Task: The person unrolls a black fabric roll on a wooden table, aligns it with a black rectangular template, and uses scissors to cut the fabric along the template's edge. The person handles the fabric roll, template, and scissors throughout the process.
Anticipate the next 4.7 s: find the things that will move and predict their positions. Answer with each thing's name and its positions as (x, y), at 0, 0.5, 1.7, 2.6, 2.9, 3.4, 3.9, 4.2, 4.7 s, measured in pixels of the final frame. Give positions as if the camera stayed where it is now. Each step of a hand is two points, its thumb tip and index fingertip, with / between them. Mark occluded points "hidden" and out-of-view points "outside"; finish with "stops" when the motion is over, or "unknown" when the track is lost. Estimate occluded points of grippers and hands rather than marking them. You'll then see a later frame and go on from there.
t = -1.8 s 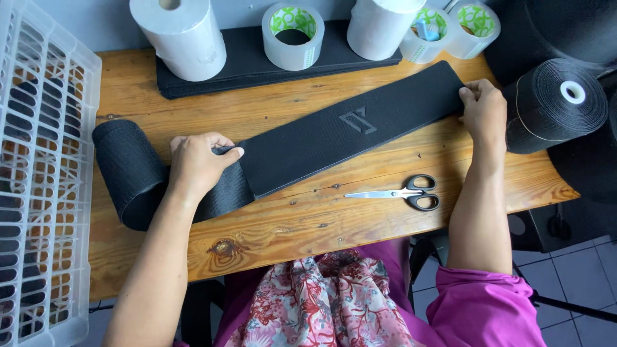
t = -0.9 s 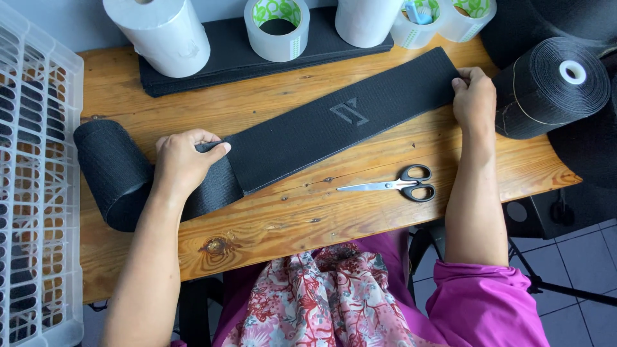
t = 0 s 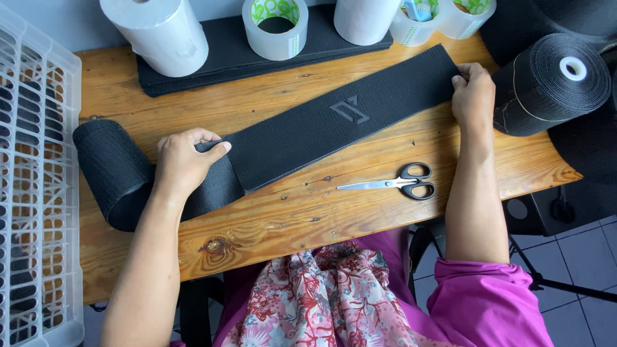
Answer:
black fabric roll: (114, 173) (114, 173) (134, 172) (162, 172) (171, 170) (175, 165) (165, 175) (155, 178) (98, 220)
black rectangular template with logo: (345, 117) (345, 116) (361, 113) (389, 108) stops
left hand: (225, 145)/(220, 140) (228, 142)/(221, 143) (244, 143)/(235, 146) (259, 147)/(251, 147) (266, 147)/(259, 147) (275, 143)/(267, 143) (266, 155)/(256, 148) (260, 159)/(249, 149) (181, 219)/(166, 206)
right hand: (458, 75)/(458, 69) (457, 78)/(455, 63) (467, 76)/(465, 62) (292, 187)/(281, 159) (283, 193)/(276, 163) (296, 188)/(288, 158) stops

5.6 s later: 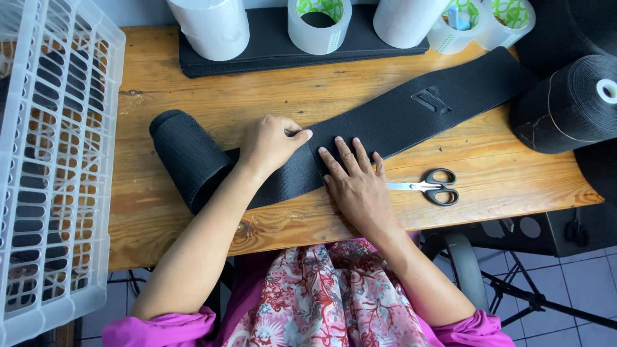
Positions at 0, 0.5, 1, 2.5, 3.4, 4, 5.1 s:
black-handled scissors: (419, 186) (419, 186) (419, 186) (366, 222) (339, 192) (336, 187) (340, 195)
right hand: (327, 177)/(321, 150) (326, 177)/(322, 151) (329, 179)/(327, 151) (397, 242)/(379, 261) (350, 194)/(343, 230) (341, 192)/(339, 225) (342, 211)/(348, 234)

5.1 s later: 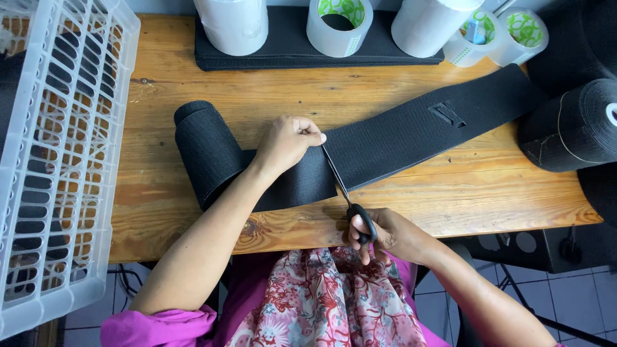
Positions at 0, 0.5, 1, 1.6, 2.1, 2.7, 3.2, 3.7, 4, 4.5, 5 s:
left hand: (320, 138)/(321, 139) (320, 137)/(321, 138) (319, 141)/(319, 140) (310, 144)/(311, 149) (319, 133)/(314, 139) (320, 141)/(320, 141) (322, 143)/(324, 141) (325, 140)/(326, 138) (328, 139)/(329, 136) stops

